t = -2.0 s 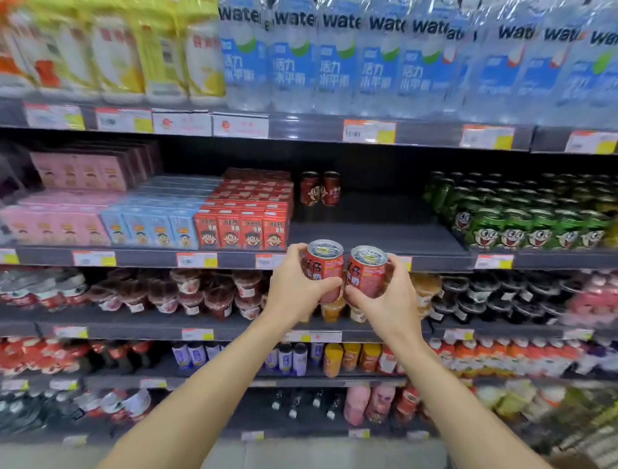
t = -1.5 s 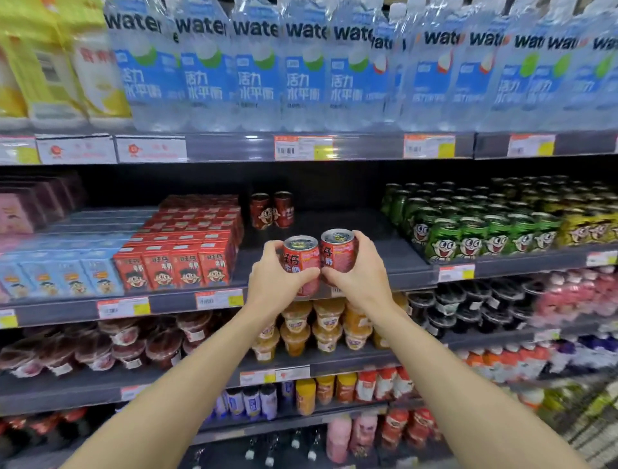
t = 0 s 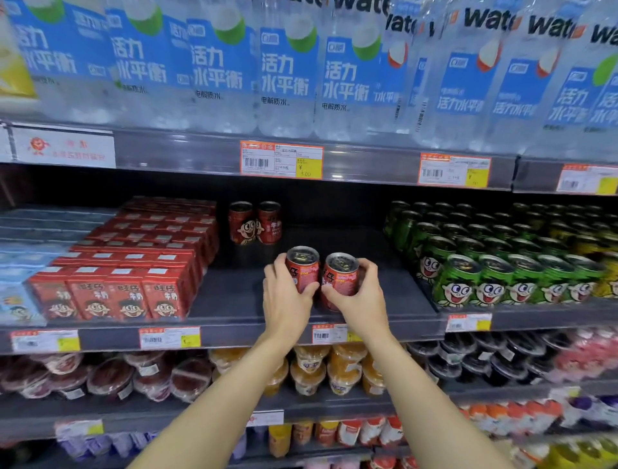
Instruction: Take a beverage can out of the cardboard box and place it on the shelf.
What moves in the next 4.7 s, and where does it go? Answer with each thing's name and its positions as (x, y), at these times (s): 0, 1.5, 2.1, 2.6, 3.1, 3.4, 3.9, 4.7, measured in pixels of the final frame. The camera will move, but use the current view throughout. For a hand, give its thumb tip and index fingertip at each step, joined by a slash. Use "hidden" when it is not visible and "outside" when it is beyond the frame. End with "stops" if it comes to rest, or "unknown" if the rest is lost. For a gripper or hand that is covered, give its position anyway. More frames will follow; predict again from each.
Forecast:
red milk drink can: (303, 269) (296, 218) (295, 224) stops
red milk drink can: (340, 278) (339, 273) (339, 272) (338, 275) (333, 261) (331, 245) (325, 228) (321, 226)
left hand: (315, 283)/(285, 255) (307, 232)/(283, 216) (295, 302)/(282, 301) (287, 305)/(279, 315) (288, 304)/(281, 313) (289, 301)/(283, 306) (289, 301)/(283, 302) (288, 300)/(280, 307)
right hand: (322, 287)/(353, 262) (322, 283)/(352, 257) (323, 281)/(352, 257) (322, 281)/(353, 257) (319, 264)/(349, 247) (319, 249)/(344, 236) (312, 228)/(337, 216) (301, 266)/(321, 262)

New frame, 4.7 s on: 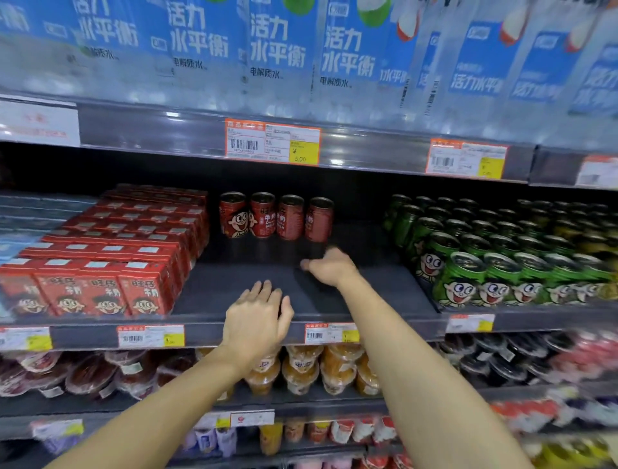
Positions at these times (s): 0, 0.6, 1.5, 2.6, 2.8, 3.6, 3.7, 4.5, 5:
left hand: (282, 299)/(273, 305) (297, 314)/(274, 285) outside outside outside outside outside outside outside
right hand: (296, 262)/(318, 258) (315, 321)/(340, 294) outside unknown

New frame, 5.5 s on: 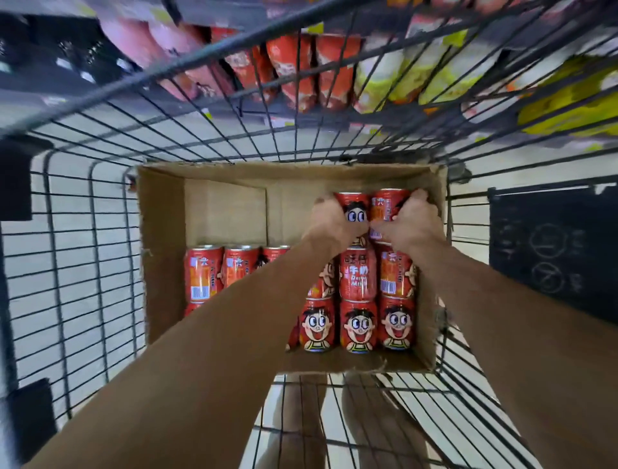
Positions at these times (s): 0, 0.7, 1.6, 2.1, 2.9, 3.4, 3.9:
red milk drink can: (353, 217) (222, 375) hidden hidden hidden hidden hidden
red milk drink can: (387, 213) (359, 342) hidden hidden hidden hidden hidden
left hand: (365, 226)/(337, 207) (295, 442)/(175, 328) unknown
right hand: (371, 222)/(410, 202) (324, 431)/(404, 257) unknown

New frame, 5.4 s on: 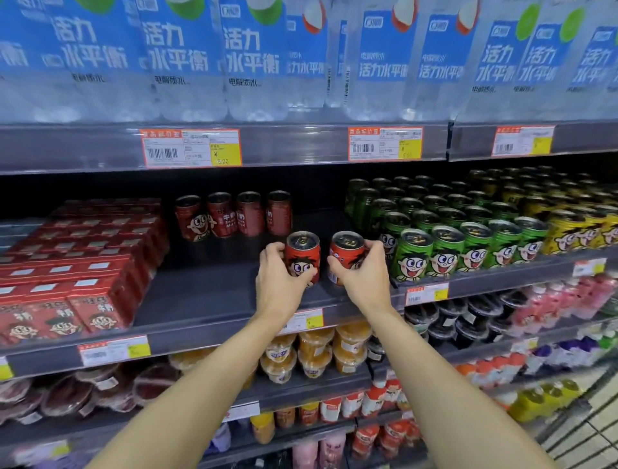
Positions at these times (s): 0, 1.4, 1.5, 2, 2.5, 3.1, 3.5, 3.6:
red milk drink can: (302, 257) (309, 207) (309, 206) (309, 208) stops
red milk drink can: (346, 256) (346, 256) (346, 256) (347, 255) (346, 256) (342, 257) (276, 249) (263, 248)
left hand: (314, 268)/(286, 245) (313, 216)/(297, 197) (312, 216)/(297, 195) (318, 228)/(298, 205) (304, 285)/(291, 287) (299, 294)/(287, 294) (297, 299)/(288, 306) (298, 302)/(289, 306)
right hand: (327, 258)/(358, 247) (330, 258)/(359, 241) (330, 258)/(359, 242) (330, 258)/(359, 242) (329, 259)/(360, 242) (327, 267)/(356, 241) (264, 263)/(287, 231) (251, 259)/(273, 230)

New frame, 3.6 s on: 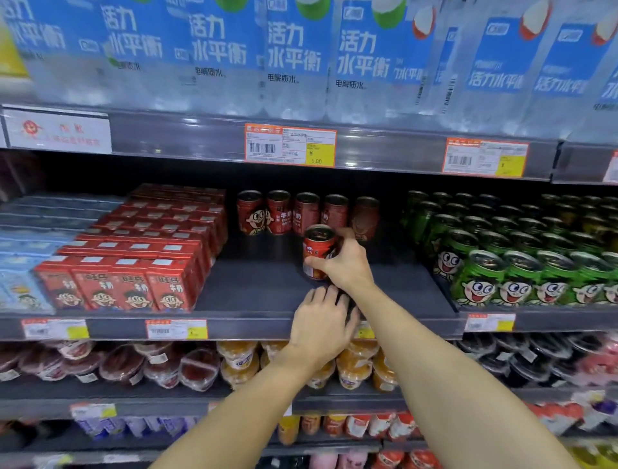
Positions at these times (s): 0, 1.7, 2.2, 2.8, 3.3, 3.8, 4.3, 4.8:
red milk drink can: (320, 250) (257, 221) stops
right hand: (307, 260)/(331, 233) (245, 230)/(273, 211) (241, 242)/(278, 218) (346, 282)/(351, 280) (350, 291)/(356, 289) (342, 324)/(357, 296) outside/(345, 458) outside

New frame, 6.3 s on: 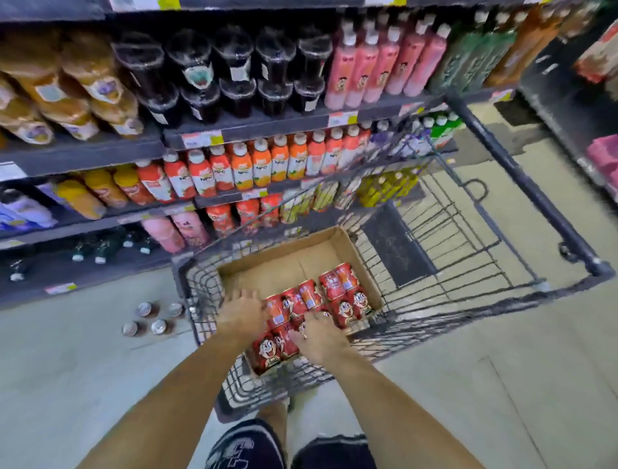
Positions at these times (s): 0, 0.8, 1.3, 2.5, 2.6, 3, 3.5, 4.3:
red milk drink can: hidden (253, 311) (249, 315) (193, 300) (157, 311) outside hidden outside
red milk drink can: hidden (272, 304) (269, 309) (236, 269) (209, 270) outside outside outside
left hand: (267, 303)/(255, 292) (261, 317)/(243, 307) (261, 314)/(235, 313) (227, 300)/(176, 291) (197, 311)/(133, 300) outside unknown
right hand: (291, 328)/(308, 314) (269, 311)/(278, 299) (263, 314)/(278, 300) (229, 292)/(230, 241) (202, 295)/(202, 239) outside outside outside

